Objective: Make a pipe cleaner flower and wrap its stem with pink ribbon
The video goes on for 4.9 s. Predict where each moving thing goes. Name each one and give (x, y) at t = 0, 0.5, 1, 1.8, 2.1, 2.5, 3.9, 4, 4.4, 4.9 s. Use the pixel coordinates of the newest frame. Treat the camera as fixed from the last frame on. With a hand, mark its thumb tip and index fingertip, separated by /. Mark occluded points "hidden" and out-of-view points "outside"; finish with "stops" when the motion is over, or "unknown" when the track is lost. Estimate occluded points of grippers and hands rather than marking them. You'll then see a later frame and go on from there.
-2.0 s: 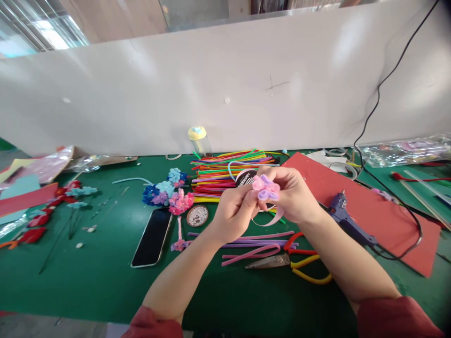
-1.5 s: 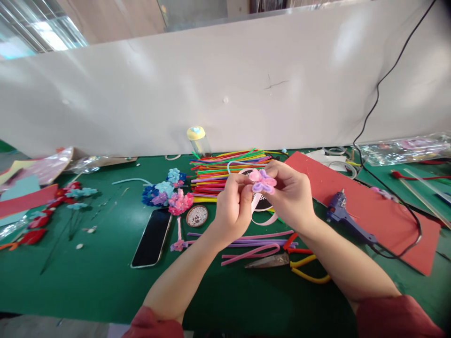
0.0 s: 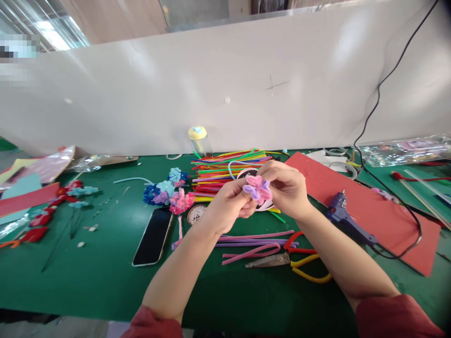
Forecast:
pink and purple pipe cleaner flower: (257, 190) (259, 192) (258, 174) (262, 172) (261, 172) (259, 172) (253, 172) (253, 172) (253, 172) (250, 178)
pink ribbon: (265, 207) (261, 209) (257, 199) (252, 197) (253, 195) (254, 199) (255, 191) (255, 191) (250, 191) (260, 197)
left hand: (266, 188)/(253, 200) (264, 189)/(252, 203) (256, 176)/(254, 183) (258, 181)/(259, 191) (257, 180)/(257, 193) (258, 182)/(257, 196) (259, 177)/(257, 172) (259, 177)/(255, 173) (257, 178)/(253, 175) (255, 181)/(251, 180)
right hand: (254, 186)/(258, 192) (253, 192)/(255, 191) (254, 177)/(256, 183) (257, 174)/(266, 189) (254, 175)/(262, 188) (256, 178)/(260, 185) (259, 173)/(259, 184) (261, 174)/(258, 184) (258, 175)/(258, 187) (250, 181)/(258, 194)

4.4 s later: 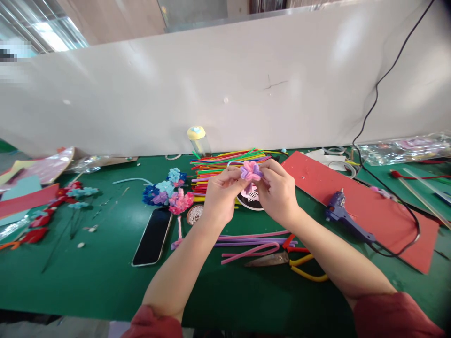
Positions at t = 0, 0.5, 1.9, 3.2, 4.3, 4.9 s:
pink ribbon: (248, 191) (258, 196) (250, 191) (250, 216) (255, 181) (259, 188)
left hand: (255, 178)/(251, 174) (253, 180)/(249, 179) (253, 172)/(250, 169) (256, 182)/(248, 197) (254, 174)/(250, 171) (253, 177)/(249, 178)
right hand: (256, 174)/(256, 186) (247, 180)/(255, 193) (247, 173)/(254, 185) (254, 187)/(253, 202) (252, 174)/(253, 184) (249, 180)/(257, 195)

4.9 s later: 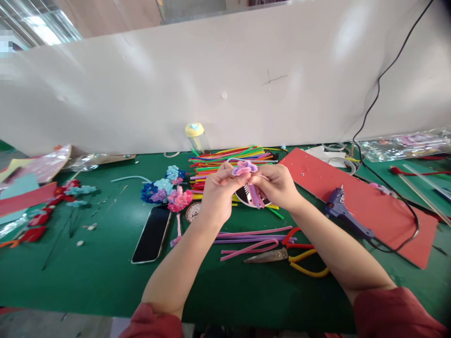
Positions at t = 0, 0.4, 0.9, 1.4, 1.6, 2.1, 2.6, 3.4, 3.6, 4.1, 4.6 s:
pink ribbon: (258, 185) (248, 208) (249, 213) (259, 176) (256, 181) (261, 179) (249, 208) (258, 179) (259, 175) (257, 180) (257, 192)
left hand: (251, 174)/(247, 174) (256, 178)/(253, 184) (255, 177)/(251, 187) (254, 172)/(251, 168) (251, 172)/(246, 174) (252, 174)/(248, 172) (258, 179)/(252, 188) (252, 173)/(250, 173) (249, 172)/(249, 170) (247, 173)/(247, 170) (244, 172)/(244, 170)
right hand: (247, 177)/(256, 192) (255, 179)/(253, 197) (253, 181)/(253, 199) (251, 170)/(254, 185) (252, 174)/(254, 188) (244, 180)/(259, 195) (255, 181)/(254, 200) (246, 180)/(251, 192) (242, 174)/(252, 188) (240, 179)/(250, 191) (244, 174)/(251, 175)

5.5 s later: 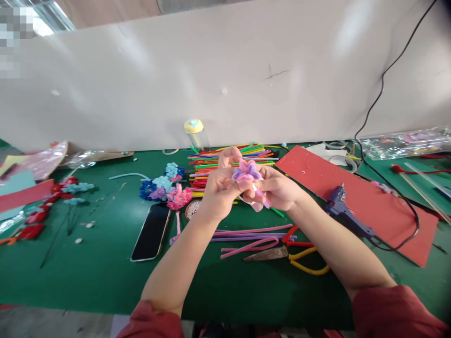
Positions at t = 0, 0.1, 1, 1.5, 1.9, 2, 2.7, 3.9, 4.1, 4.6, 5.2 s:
pink and purple pipe cleaner flower: (247, 176) (246, 176) (246, 159) (238, 162) (239, 165) (239, 166) (245, 174) (239, 167) (239, 169) (238, 167) (242, 157)
pink ribbon: (256, 204) (258, 206) (259, 171) (260, 171) (258, 171) (257, 172) (256, 204) (259, 176) (256, 191) (254, 214) (256, 173)
right hand: (253, 183)/(257, 182) (255, 186)/(257, 186) (247, 166)/(261, 171) (247, 166)/(260, 174) (249, 169)/(258, 174) (249, 171)/(257, 175) (251, 186)/(251, 187) (249, 168)/(259, 173) (247, 174)/(256, 177) (247, 178)/(254, 180) (246, 170)/(256, 174)

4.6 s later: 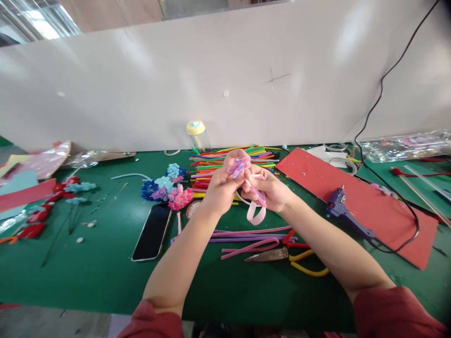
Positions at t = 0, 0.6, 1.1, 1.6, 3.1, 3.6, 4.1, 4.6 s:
pink and purple pipe cleaner flower: (240, 168) (244, 158) (246, 162) (244, 162) (239, 165) (240, 164) (242, 165) (246, 167)
pink ribbon: (256, 214) (257, 174) (253, 195) (248, 205) (254, 188) (258, 204) (257, 209) (256, 209)
left hand: (250, 173)/(254, 174) (249, 168)/(249, 166) (243, 170)/(246, 170) (253, 170)/(248, 174) (245, 170)/(244, 173) (250, 173)/(248, 173) (255, 175)/(257, 173) (255, 176)/(255, 181)
right hand: (249, 179)/(255, 181) (248, 171)/(258, 175) (244, 173)/(250, 181) (249, 175)/(255, 178) (242, 177)/(254, 182) (252, 176)/(255, 181) (253, 182)/(251, 185) (251, 183)/(245, 193)

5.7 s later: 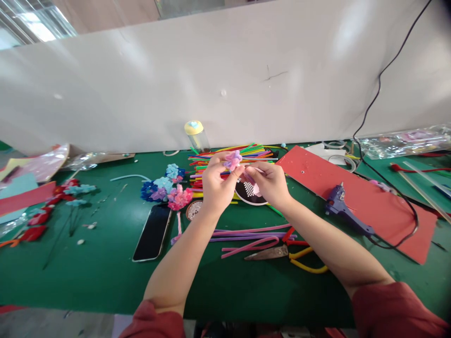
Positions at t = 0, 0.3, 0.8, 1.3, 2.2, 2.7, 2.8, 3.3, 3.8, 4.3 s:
pink and purple pipe cleaner flower: (233, 161) (232, 161) (234, 167) (239, 163) (240, 156) (246, 159) (246, 159) (240, 158) (239, 159) (245, 161)
pink ribbon: (254, 178) (255, 192) (251, 199) (247, 195) (250, 180) (257, 192) (257, 192) (257, 190) (257, 192) (261, 201)
left hand: (243, 166)/(241, 166) (244, 167)/(243, 171) (251, 177)/(250, 177) unknown
right hand: (244, 167)/(243, 178) (246, 167)/(244, 181) (250, 180)/(250, 196) (249, 180)/(250, 200) (241, 174)/(248, 175) (241, 169)/(250, 182) (243, 172)/(250, 181) (241, 174)/(252, 180) (243, 177)/(248, 185) (248, 180)/(250, 189)

